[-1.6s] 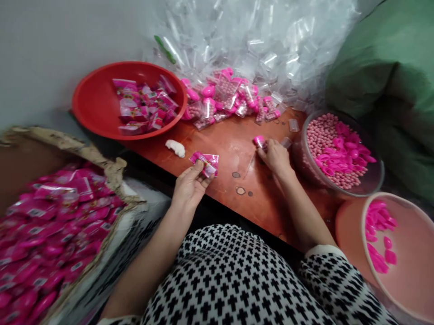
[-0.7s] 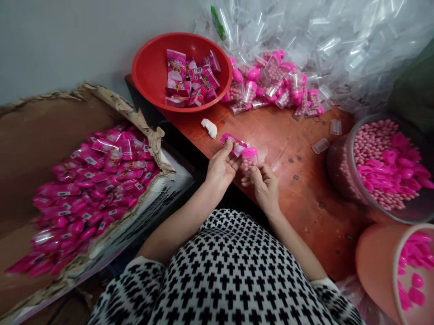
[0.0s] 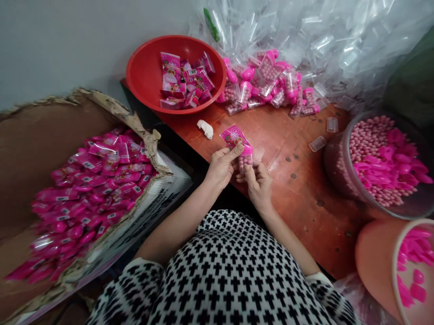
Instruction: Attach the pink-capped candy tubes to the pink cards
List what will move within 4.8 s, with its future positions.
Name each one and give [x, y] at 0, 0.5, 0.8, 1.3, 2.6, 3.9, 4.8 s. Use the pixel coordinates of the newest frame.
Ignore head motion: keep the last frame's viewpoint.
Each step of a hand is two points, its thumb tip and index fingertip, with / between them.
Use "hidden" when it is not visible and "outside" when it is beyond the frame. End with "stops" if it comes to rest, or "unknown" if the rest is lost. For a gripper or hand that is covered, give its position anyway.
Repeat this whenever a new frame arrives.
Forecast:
pink printed card sleeve: [234, 138] [239, 135] [239, 138] [244, 142] hidden hidden hidden
pink-capped candy tube: hidden hidden hidden hidden hidden [313, 94] [248, 157]
left hand: [247, 144]/[240, 152] [250, 146]/[246, 154] [252, 147]/[246, 154] [256, 155]/[250, 159] [236, 154]/[237, 147] [232, 140]/[228, 145] [237, 139]/[238, 146]
right hand: [246, 166]/[244, 164] [249, 163]/[246, 162] [248, 164]/[246, 163] [250, 161]/[251, 159] [249, 152]/[252, 151] [309, 97]/[313, 98] [246, 161]/[247, 162]

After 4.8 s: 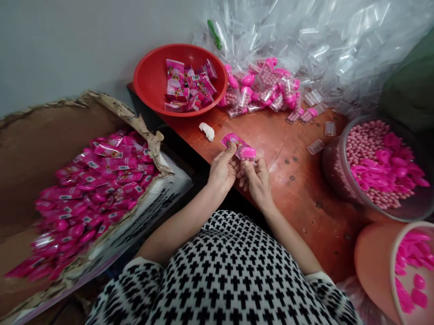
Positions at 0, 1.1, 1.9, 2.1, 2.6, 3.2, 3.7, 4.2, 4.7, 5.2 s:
pink printed card sleeve: [234, 144] [242, 140] [240, 147] [230, 145] [89, 129] stops
pink-capped candy tube: [248, 158] [247, 157] [245, 161] [238, 156] hidden hidden hidden hidden hidden hidden
pink printed card sleeve: hidden [232, 147] [232, 147] [232, 147] [236, 153] [241, 151] [242, 150] [238, 147] [235, 151] [228, 148]
pink-capped candy tube: [309, 115] [309, 115] [309, 115] [309, 115] [309, 115] [309, 115] [309, 115] [303, 124] [297, 134] [244, 165]
left hand: [237, 141]/[238, 148] [252, 147]/[247, 156] [252, 158]/[246, 165] [237, 155]/[234, 160] [236, 156]/[233, 145] [241, 156]/[234, 142] [242, 153]/[238, 156] [235, 149]/[232, 151] [227, 148]/[227, 150] [223, 144]/[226, 146]
right hand: [245, 161]/[246, 163] [244, 161]/[247, 159] [248, 165]/[251, 165] [241, 163]/[249, 161] [252, 157]/[255, 161] [246, 146]/[251, 141] [294, 118]/[290, 120] unknown

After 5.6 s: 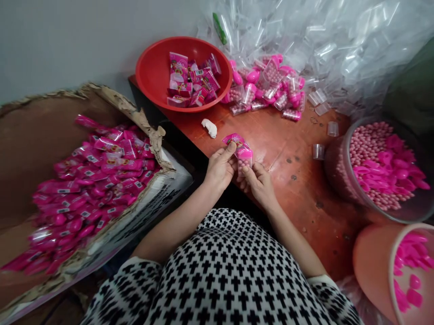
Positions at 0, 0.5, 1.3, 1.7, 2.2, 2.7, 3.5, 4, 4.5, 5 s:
pink printed card sleeve: [235, 144] [240, 141] [245, 138] [245, 147] [237, 139] [233, 139] [190, 125] hidden hidden hidden
pink-capped candy tube: [245, 160] [247, 159] [248, 158] [243, 167] [240, 159] [241, 157] [204, 137] hidden hidden hidden
pink printed card sleeve: hidden hidden [235, 144] [235, 144] [235, 144] [235, 144] [235, 144] [238, 150] [243, 148] [247, 149]
left hand: [238, 141]/[237, 148] [249, 147]/[245, 154] [253, 149]/[252, 156] [252, 158]/[248, 165] [241, 148]/[242, 153] [242, 146]/[240, 153] [194, 139]/[204, 141] [239, 154]/[240, 146] [243, 152]/[239, 140] [246, 152]/[241, 154]
right hand: [243, 166]/[242, 171] [245, 165]/[243, 170] [246, 161]/[245, 168] [257, 152]/[254, 153] [248, 159]/[249, 156] [243, 163]/[246, 164] [244, 156]/[251, 154] [258, 152]/[261, 158] [247, 146]/[253, 139] [277, 117]/[279, 114]

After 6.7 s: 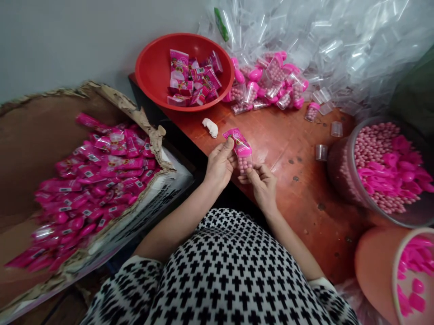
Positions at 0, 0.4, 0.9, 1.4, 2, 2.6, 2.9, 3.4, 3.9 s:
pink printed card sleeve: [237, 141] [242, 138] [243, 138] [240, 142] [121, 135] hidden hidden hidden hidden
pink printed card sleeve: hidden hidden hidden hidden [236, 151] [240, 149] [245, 152] [241, 150] [232, 145]
pink-capped candy tube: [312, 111] [312, 111] [312, 111] [312, 111] [312, 111] [312, 111] [312, 111] [313, 107] [268, 151]
left hand: [236, 138]/[235, 144] [250, 146]/[249, 150] [253, 149]/[250, 153] [248, 154]/[247, 157] [161, 138]/[183, 127] [240, 153]/[243, 147] [246, 150]/[242, 143] [244, 151]/[238, 155] [225, 138]/[226, 142]
right hand: [247, 167]/[247, 165] [249, 167]/[248, 164] [248, 165]/[250, 163] [250, 165]/[252, 160] [258, 153]/[258, 155] [249, 149]/[253, 146] [249, 145]/[254, 138] [307, 107]/[317, 109] [269, 147]/[269, 151]

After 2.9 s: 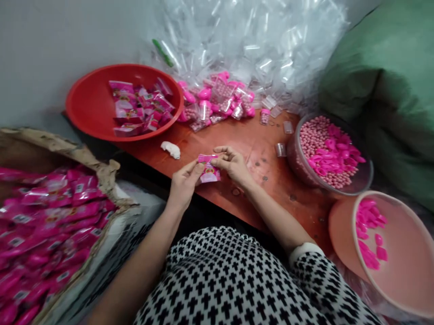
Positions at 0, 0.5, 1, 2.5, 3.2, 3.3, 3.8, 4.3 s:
pink printed card sleeve: [209, 168] [205, 167] [197, 164] [196, 160] [203, 157] [205, 157] [199, 160] [158, 172]
pink-capped candy tube: [265, 116] [264, 113] [228, 163] [210, 175] [209, 176] [210, 176] [205, 179] [176, 183]
left hand: [209, 166]/[205, 160] [208, 168]/[204, 172] [188, 159]/[190, 162] [207, 166]/[206, 172] [213, 168]/[209, 177] [215, 170]/[211, 179] [208, 170]/[210, 172] [169, 184]/[179, 181]
right hand: [210, 161]/[215, 152] [260, 113]/[269, 114] [229, 159]/[232, 162] [209, 181]/[215, 179] [209, 178]/[212, 180] [209, 177]/[213, 179] [213, 182]/[218, 177] [203, 180]/[210, 177]

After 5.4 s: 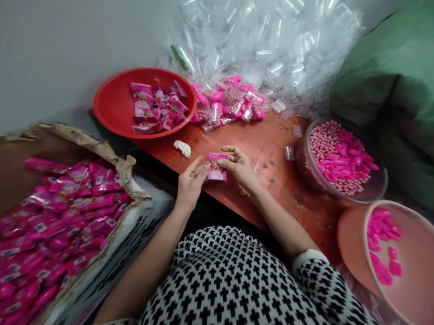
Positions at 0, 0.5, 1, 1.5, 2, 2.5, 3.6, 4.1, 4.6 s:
pink printed card sleeve: [218, 166] [213, 164] [207, 164] [206, 166] [204, 166] [208, 163] [190, 173] hidden hidden
pink-capped candy tube: hidden hidden [256, 141] [229, 182] [220, 178] [221, 177] [209, 184] hidden hidden
pink printed card sleeve: hidden hidden hidden hidden hidden hidden hidden [204, 170] [214, 165]
left hand: [213, 167]/[212, 161] [216, 169]/[213, 172] [202, 165]/[203, 164] [206, 162]/[205, 165] [210, 163]/[211, 168] [219, 167]/[219, 172] [205, 177]/[212, 179] [126, 178]/[141, 166] [213, 168]/[214, 163]
right hand: [216, 161]/[222, 151] [255, 113]/[248, 102] [257, 136]/[262, 138] [230, 183]/[231, 181] [220, 182]/[223, 181] [221, 182]/[223, 181] [210, 184]/[217, 176] [215, 169]/[219, 171] [224, 165]/[228, 165]

